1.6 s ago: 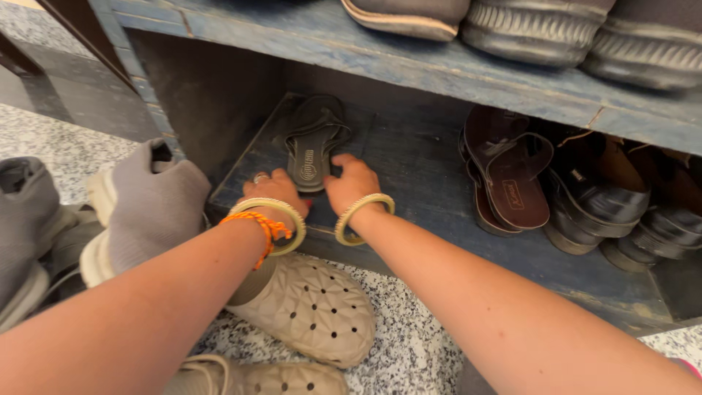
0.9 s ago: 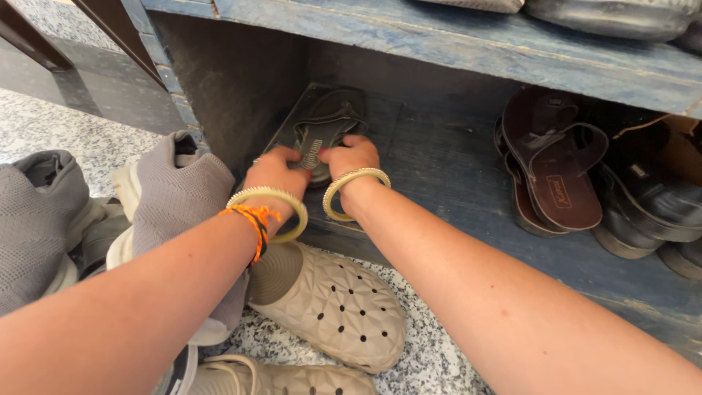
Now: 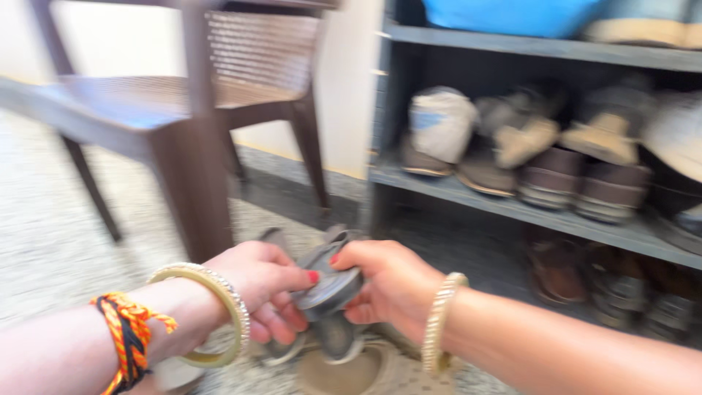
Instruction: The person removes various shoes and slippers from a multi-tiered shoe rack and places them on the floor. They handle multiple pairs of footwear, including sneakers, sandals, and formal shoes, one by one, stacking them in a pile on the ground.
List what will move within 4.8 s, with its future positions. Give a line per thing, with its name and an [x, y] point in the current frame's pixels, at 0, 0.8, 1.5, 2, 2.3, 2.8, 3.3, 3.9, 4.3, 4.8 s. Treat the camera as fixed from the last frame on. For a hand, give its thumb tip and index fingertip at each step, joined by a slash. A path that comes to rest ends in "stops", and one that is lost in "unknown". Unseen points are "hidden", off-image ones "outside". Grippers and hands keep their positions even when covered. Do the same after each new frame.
dark grey flip-flop: [327, 274] [149, 293] hidden hidden hidden hidden hidden hidden [153, 306] [153, 306]
black loafer with tan insole: [618, 281] [618, 281] [618, 281] [618, 281] [600, 267] [599, 270] [525, 256] [194, 298] [81, 332] [95, 379]
left hand: [315, 276]/[300, 291] [147, 345]/[132, 320] [384, 283]/[385, 262] [524, 299]/[527, 269] [549, 304]/[552, 263] [587, 268]/[578, 261] [502, 269]/[489, 287] [207, 300]/[191, 308] [126, 336]/[97, 346] [242, 327]/[244, 305]
right hand: [340, 259]/[331, 268] [176, 327]/[177, 295] [465, 275]/[467, 257] [546, 299]/[552, 282] [585, 292]/[605, 259] [584, 286]/[606, 272] [519, 316]/[532, 284] [210, 371]/[228, 319] [142, 364]/[130, 339] [265, 349]/[247, 319]

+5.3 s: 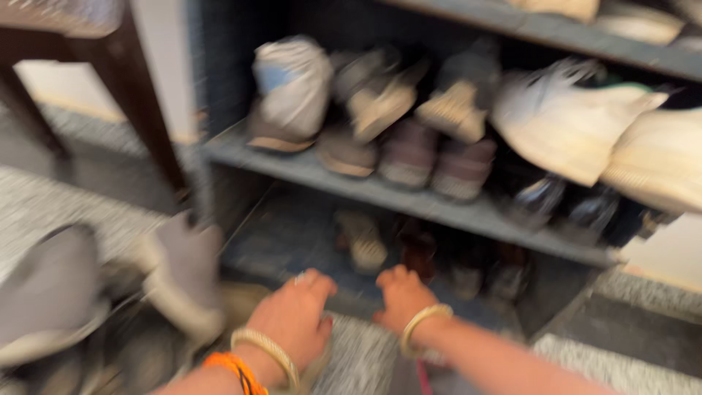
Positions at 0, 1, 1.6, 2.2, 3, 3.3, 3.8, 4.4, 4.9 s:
dark brown strap sandal: [362, 239] [354, 242] outside outside hidden hidden hidden hidden hidden
dark brown strap sandal: [417, 249] [417, 249] [417, 249] [417, 249] [417, 249] [417, 249] [422, 247] [346, 288] outside
left hand: [326, 322]/[331, 292] [345, 251]/[330, 266] outside outside [313, 388]/[320, 328] [401, 304]/[399, 278] [400, 267]/[398, 259] [329, 297]/[297, 275] outside
right hand: [378, 320]/[380, 284] [361, 260]/[365, 248] outside/[17, 376] outside [358, 314]/[361, 289] [415, 284]/[435, 265] [407, 259]/[424, 259] [350, 298]/[344, 301] outside

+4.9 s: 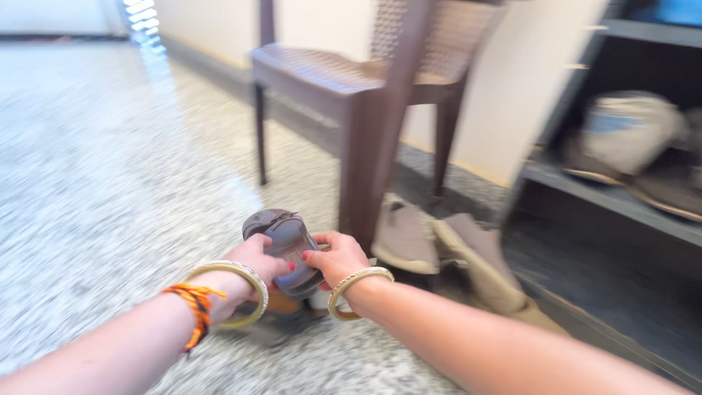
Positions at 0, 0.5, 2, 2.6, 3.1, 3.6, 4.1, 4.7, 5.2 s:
dark brown strap sandal: [285, 250] [208, 262] hidden hidden hidden [172, 271] stops
black loafer with tan insole: hidden hidden outside outside [599, 292] [244, 259] [214, 262] hidden hidden
left hand: [289, 269]/[266, 241] [230, 288]/[210, 278] outside outside [543, 332]/[530, 294] [232, 285]/[238, 267] [203, 321]/[204, 300] [520, 319]/[524, 300] outside
right hand: [305, 255]/[306, 244] [243, 273]/[258, 257] outside outside [600, 380]/[596, 321] [253, 311]/[260, 278] [241, 316]/[223, 292] [558, 368]/[535, 318] outside

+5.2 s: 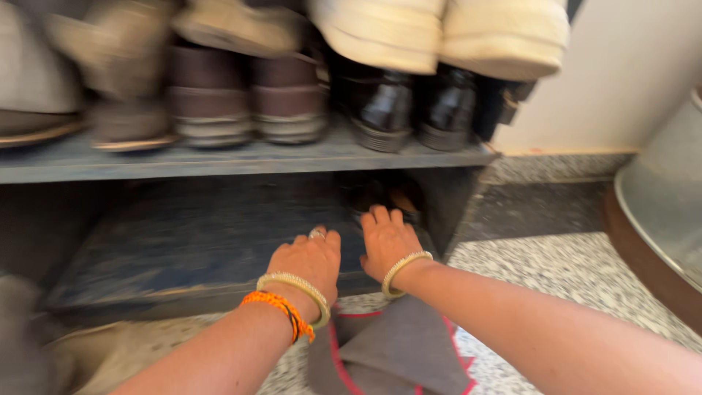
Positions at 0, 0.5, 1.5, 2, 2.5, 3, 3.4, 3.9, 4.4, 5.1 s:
black leather shoe: [404, 200] [404, 200] [404, 200] [404, 200] [404, 200] [404, 200] [404, 200] [411, 191] [150, 317] hidden
left hand: [320, 283]/[324, 247] [363, 241]/[367, 215] unknown
right hand: [366, 260]/[368, 220] [387, 233]/[380, 216] unknown

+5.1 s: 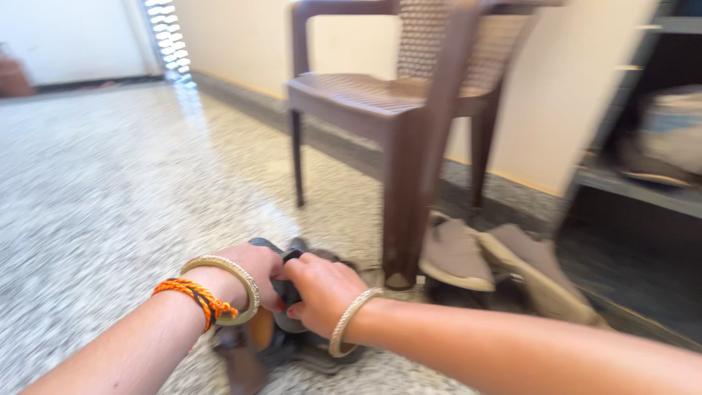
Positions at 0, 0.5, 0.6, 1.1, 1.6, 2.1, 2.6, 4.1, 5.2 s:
black leather shoe: [283, 280] [199, 302] [198, 303] [160, 329] stops
dark grey sneaker with beige sole: outside outside outside outside outside outside outside [198, 263] hidden
left hand: [278, 312]/[283, 285] [209, 339]/[208, 326] [214, 348]/[211, 328] [348, 275]/[356, 264] [697, 206]/outside outside outside/[699, 126] [213, 272]/[195, 263] [626, 227]/[644, 182]
right hand: [290, 316]/[287, 281] [238, 348]/[221, 326] [247, 349]/[228, 330] [383, 309]/[359, 273] outside outside outside [210, 323]/[220, 278] [669, 216]/[668, 175]

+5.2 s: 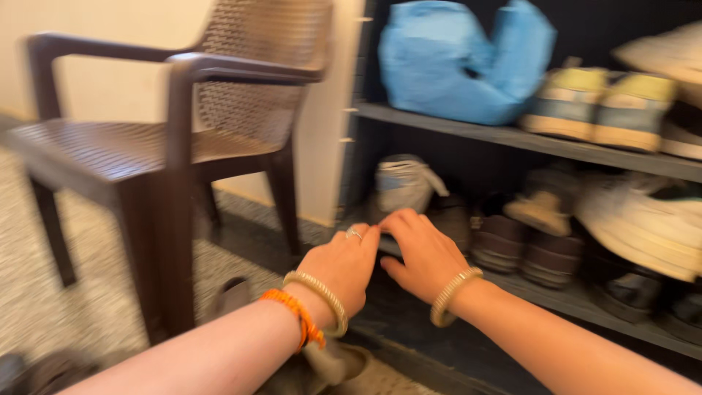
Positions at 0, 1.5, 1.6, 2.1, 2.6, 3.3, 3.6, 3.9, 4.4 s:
knotted white plastic bag: [406, 184] [411, 222] [374, 244] outside outside outside hidden hidden hidden
brown suede loafer: [391, 206] [391, 206] [391, 206] [391, 206] [391, 206] [391, 206] [391, 206] [391, 206] [405, 198]
left hand: [356, 277]/[369, 234] [397, 209]/[370, 201] [362, 226]/[330, 217] outside outside [163, 326]/[166, 276] [362, 272]/[362, 236] [389, 236]/[374, 223] [383, 207]/[355, 216]
right hand: [386, 263]/[384, 227] [410, 221]/[417, 184] [382, 230]/[379, 207] outside outside [190, 345]/[171, 292] [386, 270]/[378, 232] [415, 244]/[414, 217] [397, 234]/[402, 213]

